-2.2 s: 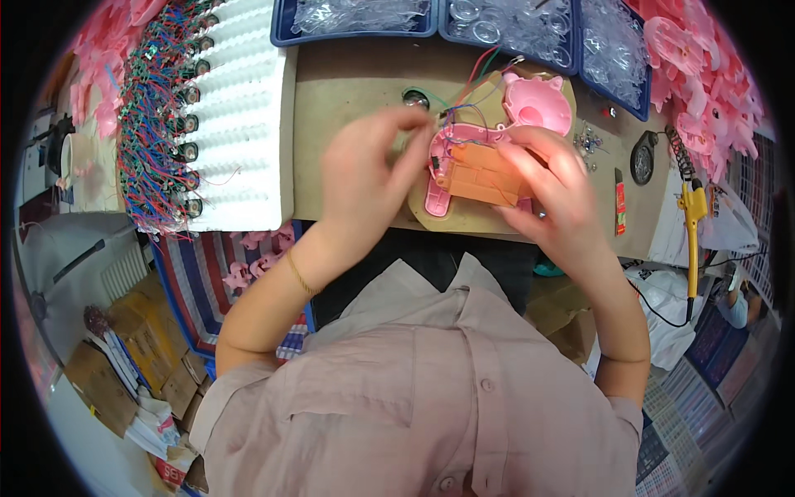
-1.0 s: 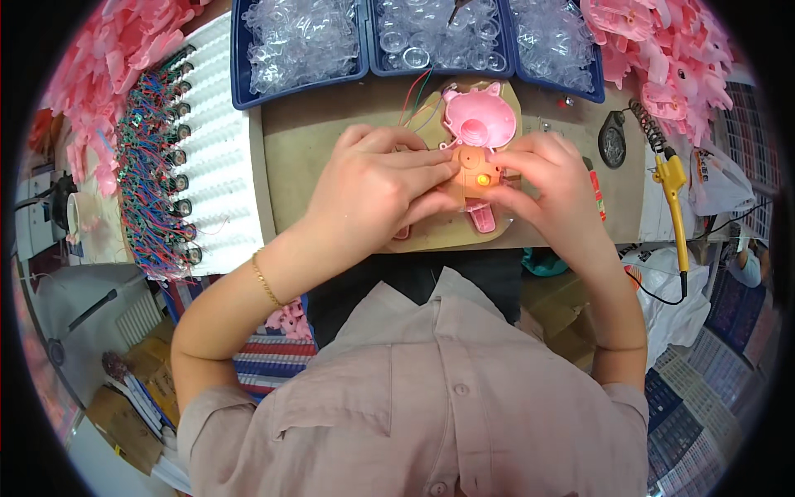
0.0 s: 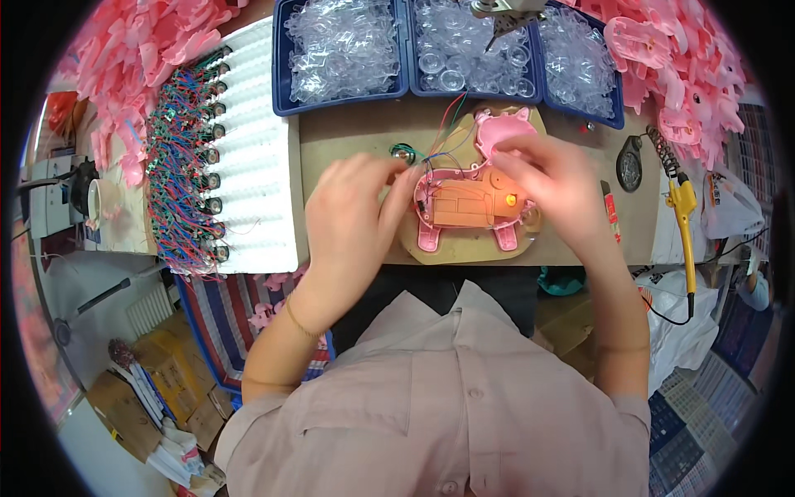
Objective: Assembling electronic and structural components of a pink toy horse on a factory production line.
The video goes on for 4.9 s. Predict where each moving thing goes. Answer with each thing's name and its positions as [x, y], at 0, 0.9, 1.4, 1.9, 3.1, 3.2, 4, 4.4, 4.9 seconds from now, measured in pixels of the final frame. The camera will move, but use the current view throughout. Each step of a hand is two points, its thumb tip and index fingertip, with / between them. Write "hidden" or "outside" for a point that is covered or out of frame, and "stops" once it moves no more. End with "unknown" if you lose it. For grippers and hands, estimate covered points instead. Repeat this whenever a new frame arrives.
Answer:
small round speaker with colored wires: [402, 154] [429, 136] [521, 133] [508, 152] [501, 153] stops
left hand: [424, 184]/[410, 174] [452, 199]/[463, 184] [453, 190]/[456, 176] [455, 179]/[450, 173] [458, 238]/[477, 210] [457, 238]/[477, 209] [455, 230]/[477, 208] [475, 236]/[498, 211] [470, 243]/[491, 221]
right hand: [508, 156]/[501, 143] [438, 134]/[431, 113] [502, 146]/[497, 128] [511, 163]/[510, 145] [535, 216]/[548, 188] [533, 214]/[544, 188] [543, 217]/[544, 214] [524, 253]/[533, 251] [533, 253]/[539, 244]

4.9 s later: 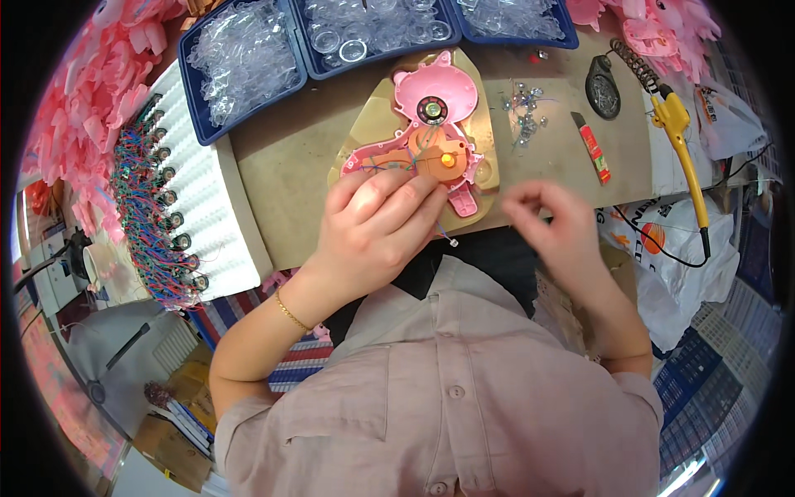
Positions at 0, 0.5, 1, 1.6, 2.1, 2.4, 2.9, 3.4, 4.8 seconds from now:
small clear plastic ring piece: hidden hidden hidden hidden hidden hidden hidden [469, 54] [478, 167]
left hand: [421, 217]/[436, 188] [424, 219]/[443, 178] [419, 218]/[435, 182] [426, 217]/[444, 185] [426, 219]/[434, 194] [434, 223]/[442, 196] [428, 242]/[446, 208] unknown
right hand: [502, 212]/[506, 201] [496, 164]/[491, 149] [497, 156]/[500, 148] [481, 165]/[480, 154] [489, 183]/[480, 168] [484, 169]/[489, 156] [441, 38]/[454, 28] [481, 43]/[474, 34] [484, 183]/[493, 156]

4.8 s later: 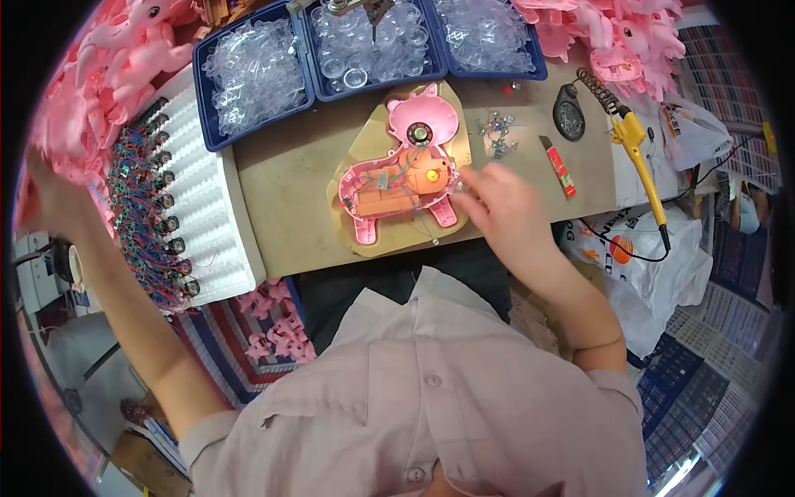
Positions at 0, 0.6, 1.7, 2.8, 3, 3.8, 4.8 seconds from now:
pink horse shell half with blue leg linkage: [89, 89] [327, 186] [290, 178] [369, 160] [372, 160] [451, 168] [425, 144]
left hand: [41, 166]/[43, 163] [290, 238]/[292, 177] [274, 206]/[292, 179] [374, 204]/[363, 191] [376, 206]/[362, 188] [397, 187]/[426, 148] [400, 230]/[426, 190]
right hand: [461, 195]/[468, 172] [442, 147]/[415, 117] [431, 243]/[413, 238] [389, 196]/[393, 185] [390, 197]/[398, 187] [426, 199]/[393, 154] [399, 168]/[398, 143]

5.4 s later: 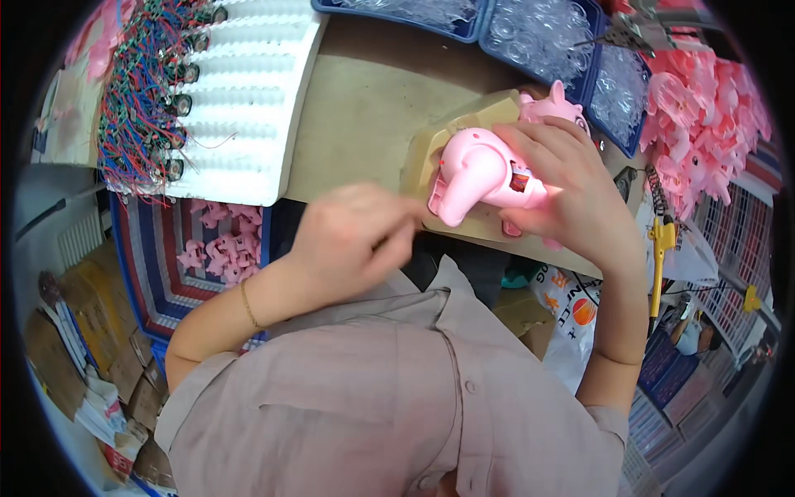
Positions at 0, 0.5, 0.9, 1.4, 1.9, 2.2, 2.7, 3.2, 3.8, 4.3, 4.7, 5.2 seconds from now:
pink horse shell half with blue leg linkage: [515, 168] [507, 164] [530, 165] [525, 172] [521, 175] [524, 166] [530, 165] [547, 178] stops
black hanging power screwdriver: [665, 25] [665, 25] [665, 25] [665, 25] [665, 25] [665, 25] [665, 25] [665, 25] [665, 25] [665, 25] [737, 86] [736, 124]
left hand: [408, 231]/[423, 215] [433, 177]/[445, 130] [502, 203]/[565, 120] [493, 201]/[533, 162] [484, 201]/[536, 162] [500, 209]/[534, 159] [508, 203]/[547, 156] [485, 201]/[528, 157] [486, 205]/[546, 164] [507, 209]/[534, 165] [531, 203]/[552, 140] [529, 199]/[544, 133]
right hand: [514, 210]/[500, 135] [513, 212]/[496, 135] [534, 213]/[546, 187] [525, 221]/[501, 241] [533, 79]/[532, 86] [530, 77]/[531, 93] [551, 72]/[541, 86] [596, 85]/[573, 88] [615, 88]/[597, 90] unknown

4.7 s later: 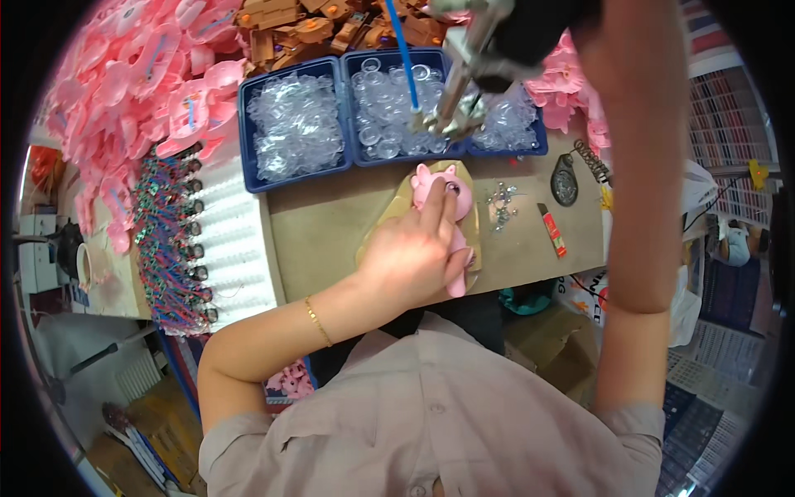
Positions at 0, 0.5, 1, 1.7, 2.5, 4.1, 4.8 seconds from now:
black hanging power screwdriver: [528, 31] [560, 64] [556, 56] [552, 40] hidden [553, 77] [604, 134]
left hand: [458, 252]/[448, 197] [458, 249]/[444, 193] [433, 211]/[439, 202] [427, 206]/[459, 196] [428, 233]/[441, 195] [432, 243]/[442, 195] [428, 240]/[437, 204]

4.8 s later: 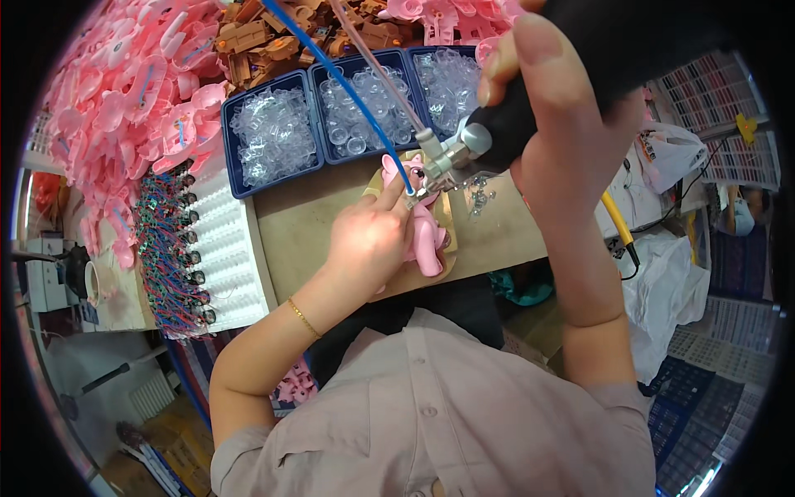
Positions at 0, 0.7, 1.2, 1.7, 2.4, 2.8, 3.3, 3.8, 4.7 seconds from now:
black hanging power screwdriver: [553, 93] [602, 187] [660, 80] [458, 60] [518, 9] [432, 62] [398, 116] [357, 185] hidden
clear plastic tail connector: hidden hidden hidden hidden [274, 151] hidden hidden hidden [349, 258]
left hand: [404, 226]/[407, 190] [400, 225]/[411, 179] [404, 196]/[405, 172] [290, 113]/[288, 105] [278, 153]/[273, 149] [382, 312]/[383, 299] [392, 318]/[385, 320] [398, 321]/[391, 325] [353, 265]/[361, 244]
right hand: [520, 7]/[511, 12] [707, 122]/[610, 112] unknown

